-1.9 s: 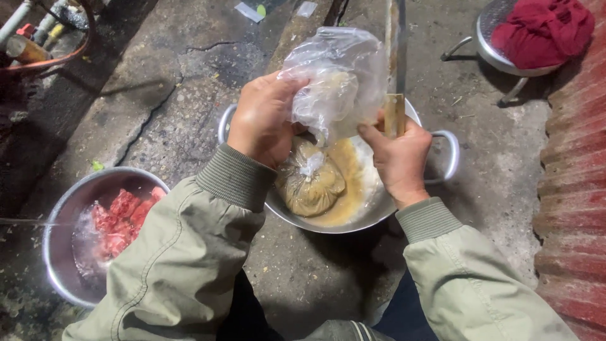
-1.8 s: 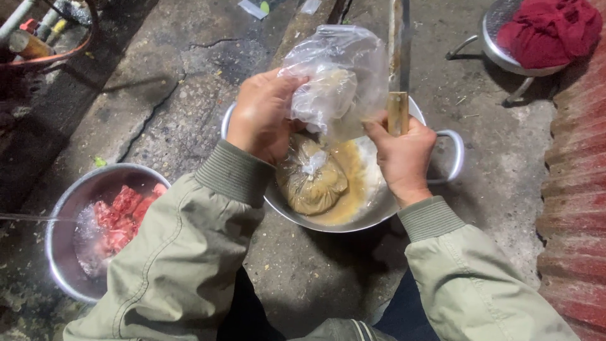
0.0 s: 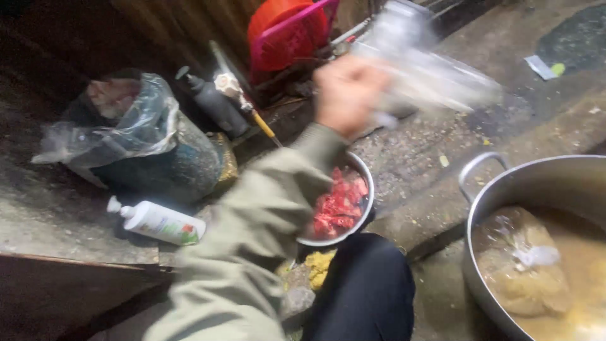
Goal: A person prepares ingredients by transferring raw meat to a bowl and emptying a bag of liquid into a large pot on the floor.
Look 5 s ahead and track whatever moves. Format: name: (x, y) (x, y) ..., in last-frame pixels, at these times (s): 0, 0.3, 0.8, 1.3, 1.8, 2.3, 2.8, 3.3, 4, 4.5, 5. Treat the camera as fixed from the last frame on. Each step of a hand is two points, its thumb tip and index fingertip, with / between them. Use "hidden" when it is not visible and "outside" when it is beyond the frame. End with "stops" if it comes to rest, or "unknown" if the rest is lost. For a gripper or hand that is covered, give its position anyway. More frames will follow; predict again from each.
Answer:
empty clear plastic bag: (417, 64) (105, 29) hidden hidden hidden hidden hidden hidden hidden hidden hidden
wooden-handled knife: hidden hidden hidden outside outside outside outside outside outside outside (599, 256)
knotted plastic bag of brown liquid: (521, 263) (521, 263) (521, 263) (521, 263) (524, 277) (516, 276) (517, 274) (520, 271) (512, 271) (516, 271) (501, 244)
left hand: (389, 72)/(387, 67) outside/(32, 32) (111, 131)/(93, 118) (502, 231)/(496, 230) (558, 275)/(518, 241) (549, 264)/(505, 242) (529, 264)/(503, 244) (514, 257)/(509, 243) (520, 257)/(527, 230) (517, 252)/(511, 237) (483, 222)/(488, 215)

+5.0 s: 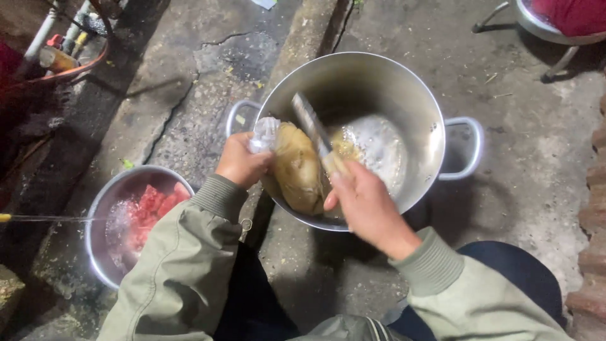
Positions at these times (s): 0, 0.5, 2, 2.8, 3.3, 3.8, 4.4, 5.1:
wooden-handled knife: (322, 144) (291, 185) (302, 194) (341, 141) (349, 133) (365, 96) (360, 85) (351, 104)
knotted plastic bag of brown liquid: (294, 166) (286, 164) (295, 177) (301, 160) (318, 149) (321, 155) (323, 148) (312, 145)
left hand: (272, 158)/(273, 150) (271, 156)/(270, 150) (290, 170)/(282, 157) (305, 122)/(300, 126) (320, 109)/(316, 104) (281, 107)/(277, 101) (284, 106)/(282, 101) (293, 109)/(284, 99)
right hand: (337, 174)/(332, 167) (302, 211)/(296, 215) (310, 206)/(306, 223) (325, 181)/(339, 165) (346, 169)/(356, 171) (363, 147)/(373, 157) (369, 135)/(379, 147) (363, 151)/(371, 160)

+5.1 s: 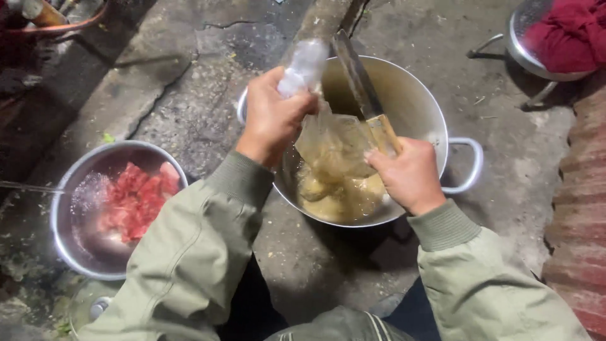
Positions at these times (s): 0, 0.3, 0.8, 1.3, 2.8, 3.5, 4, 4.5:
wooden-handled knife: (369, 106) (379, 94) (393, 87) (420, 82) (433, 76) (420, 88) (441, 86) (405, 92)
knotted plastic bag of brown liquid: (331, 140) (334, 143) (364, 164) (369, 154) (376, 162) (392, 151) (387, 146) (361, 152)
left hand: (317, 102)/(308, 91) (306, 86)/(297, 74) (332, 172)/(326, 160) (338, 159)/(336, 144) (334, 197)/(337, 193) (379, 183)/(382, 171) (349, 153)/(351, 154) (332, 143)/(331, 142)
right hand: (374, 153)/(381, 162) (373, 144)/(387, 160) (389, 138)/(397, 150) (400, 138)/(407, 148) (410, 127)/(420, 144) (405, 134)/(415, 149) (429, 132)/(434, 143) (405, 139)/(413, 151)

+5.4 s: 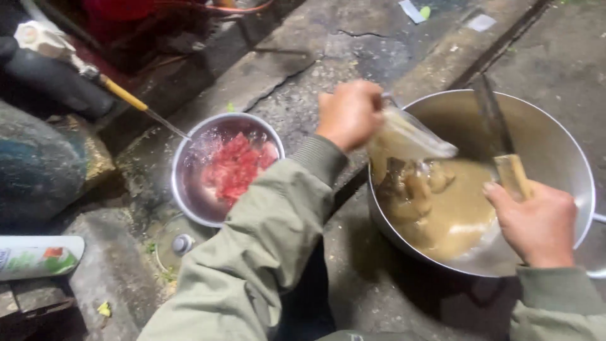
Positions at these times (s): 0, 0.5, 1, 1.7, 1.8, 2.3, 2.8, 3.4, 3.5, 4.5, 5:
wooden-handled knife: (502, 147) (458, 159) (417, 178) (395, 183) (396, 183) (408, 185) (367, 224) (353, 227) (332, 220) (281, 180) (319, 191)
knotted plastic bag of brown liquid: (405, 138) (381, 146) (375, 150) (371, 155) stops
white tap handle: (38, 38) (38, 38) (38, 38) (38, 38) (38, 38) (38, 38) (59, 42) (77, 45) hidden hidden (75, 57)
left hand: (369, 116)/(379, 117) (352, 130)/(352, 127) (341, 145)/(344, 142) (331, 133)/(341, 126) (330, 130)/(337, 125) (133, 48)/(122, 43) unknown
right hand: (488, 186)/(508, 215) (458, 190)/(467, 205) (429, 208)/(438, 215) (404, 210)/(424, 210) (405, 208)/(424, 203) (420, 210)/(437, 200) (386, 245)/(390, 231) (368, 244)/(377, 232) (350, 241)/(359, 225) (294, 193)/(296, 183) (329, 216)/(335, 195)

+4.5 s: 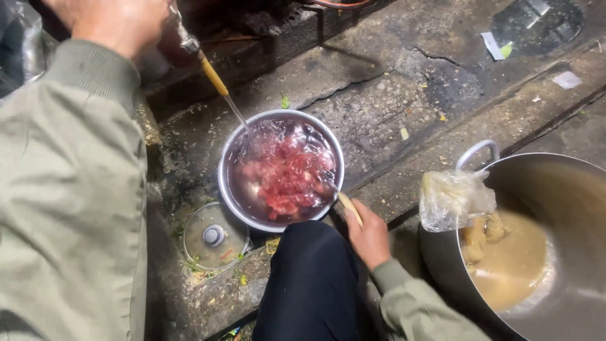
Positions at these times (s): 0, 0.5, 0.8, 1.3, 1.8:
wooden-handled knife: (341, 197) (371, 214) (376, 216) (398, 229) (398, 229)
right hand: (349, 212)/(350, 201) (372, 239)/(383, 220) (368, 258)/(387, 233) outside outside

